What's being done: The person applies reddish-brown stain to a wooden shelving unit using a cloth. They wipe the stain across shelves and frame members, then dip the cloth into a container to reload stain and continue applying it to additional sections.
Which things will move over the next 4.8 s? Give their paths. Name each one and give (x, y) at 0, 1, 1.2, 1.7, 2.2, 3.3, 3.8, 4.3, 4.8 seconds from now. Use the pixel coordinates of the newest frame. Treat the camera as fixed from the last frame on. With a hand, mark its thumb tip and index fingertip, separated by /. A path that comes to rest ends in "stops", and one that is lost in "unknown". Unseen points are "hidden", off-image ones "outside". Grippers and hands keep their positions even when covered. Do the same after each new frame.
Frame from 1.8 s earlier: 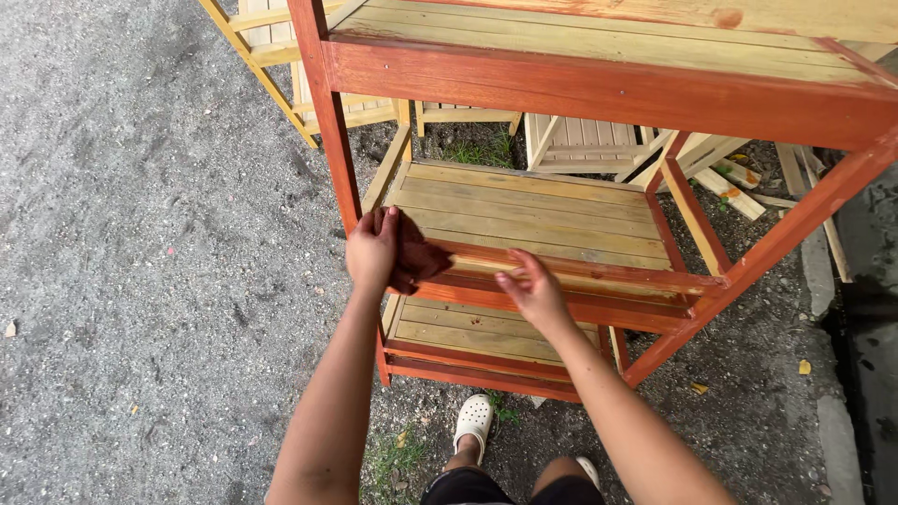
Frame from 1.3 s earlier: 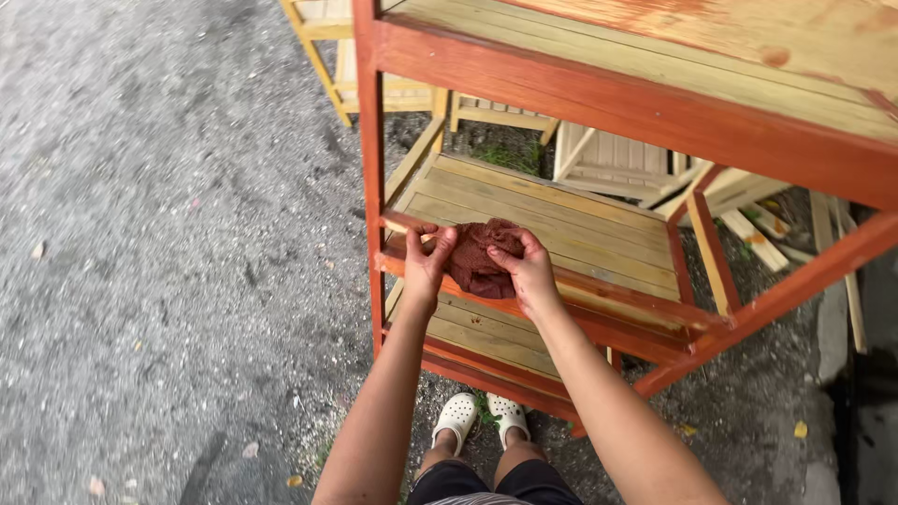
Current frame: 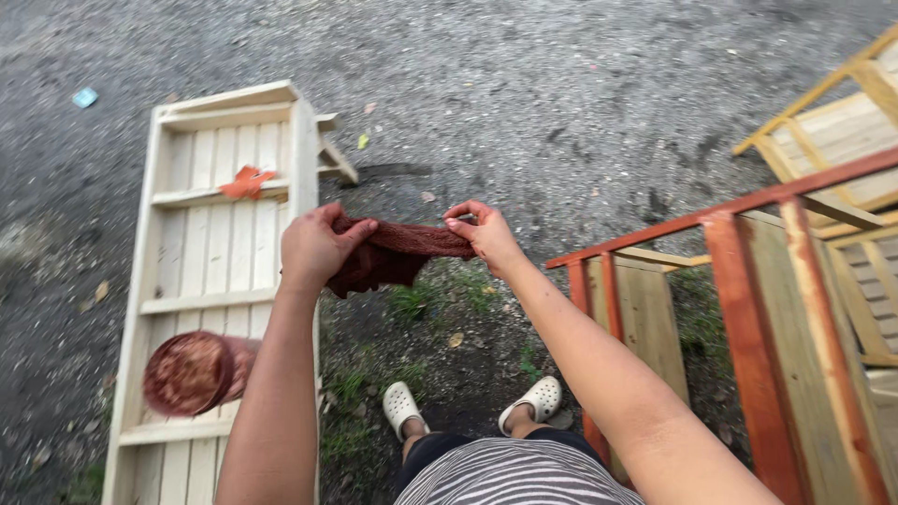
reddish-brown staining cloth: (393, 252) (203, 367) (249, 364) (285, 373) (261, 370) (243, 366) (227, 369) (233, 368) (234, 367)
left hand: (377, 226)/(343, 229) (194, 367)/(178, 358) (244, 369)/(237, 357) (293, 370)/(296, 363) (251, 377)/(261, 375) (236, 369)/(236, 367) (185, 360)/(199, 360) (217, 357)/(205, 362) (204, 357)/(216, 365)
right hand: (445, 220)/(443, 213) (202, 368)/(207, 365) (239, 368)/(239, 357) (248, 359)/(251, 356) (241, 347)/(253, 353) (237, 341)/(252, 358) (228, 344)/(218, 352) (231, 344)/(223, 351) (214, 345)/(224, 346)

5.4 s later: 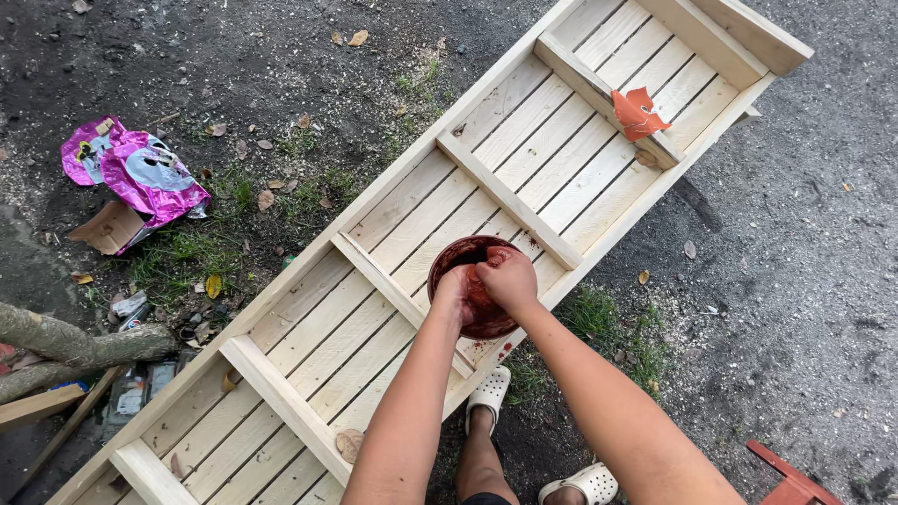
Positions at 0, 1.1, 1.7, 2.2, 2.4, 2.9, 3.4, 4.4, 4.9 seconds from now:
reddish-brown staining cloth: (480, 289) (473, 289) (781, 414) outside outside outside outside outside outside
left hand: (483, 255)/(493, 257) (440, 276)/(478, 263) (767, 406)/(758, 365) outside outside outside outside outside outside
right hand: (480, 264)/(490, 253) (489, 346)/(480, 331) (788, 443)/(837, 418) outside outside outside outside outside outside

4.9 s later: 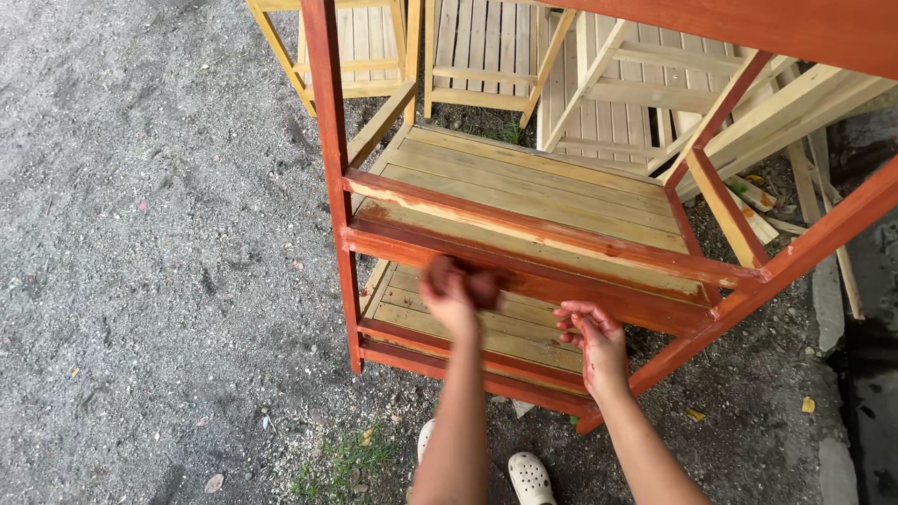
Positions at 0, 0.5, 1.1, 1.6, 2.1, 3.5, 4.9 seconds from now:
reddish-brown staining cloth: (466, 282) (435, 265) (670, 341) (592, 339) (354, 188) (456, 207) (658, 256)
left hand: (456, 267)/(435, 259) (433, 258)/(395, 252) (699, 355)/(663, 321) (566, 328)/(586, 301) (364, 178)/(329, 145) (461, 232)/(465, 201) (665, 284)/(676, 255)
right hand: (577, 314)/(567, 308) (613, 333)/(604, 325) (730, 365)/(721, 355) (696, 345)/(690, 333) (580, 329)/(570, 320) (662, 285)/(654, 277) (718, 332)/(715, 320)

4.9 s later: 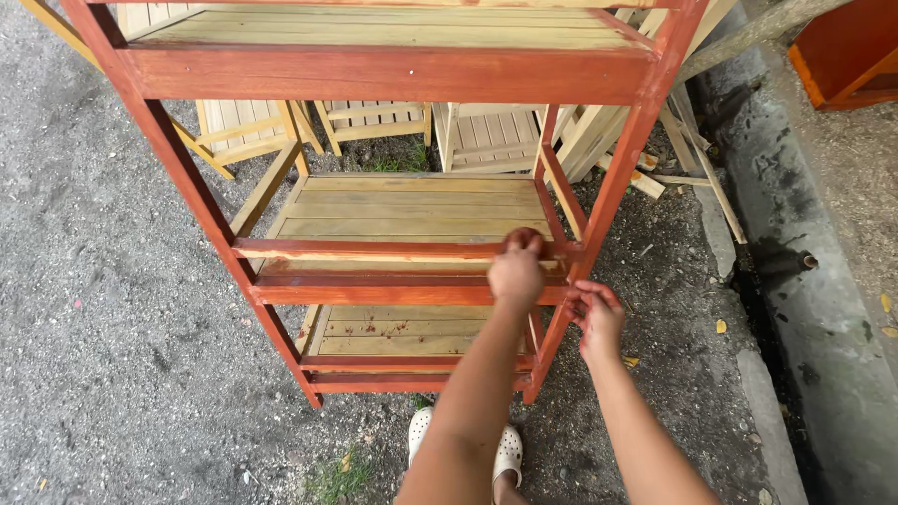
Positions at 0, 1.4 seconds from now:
reddish-brown staining cloth: (525, 244) (417, 263)
left hand: (534, 266)/(539, 240) (399, 252)/(364, 256)
right hand: (586, 294)/(582, 285) (501, 269)/(493, 264)

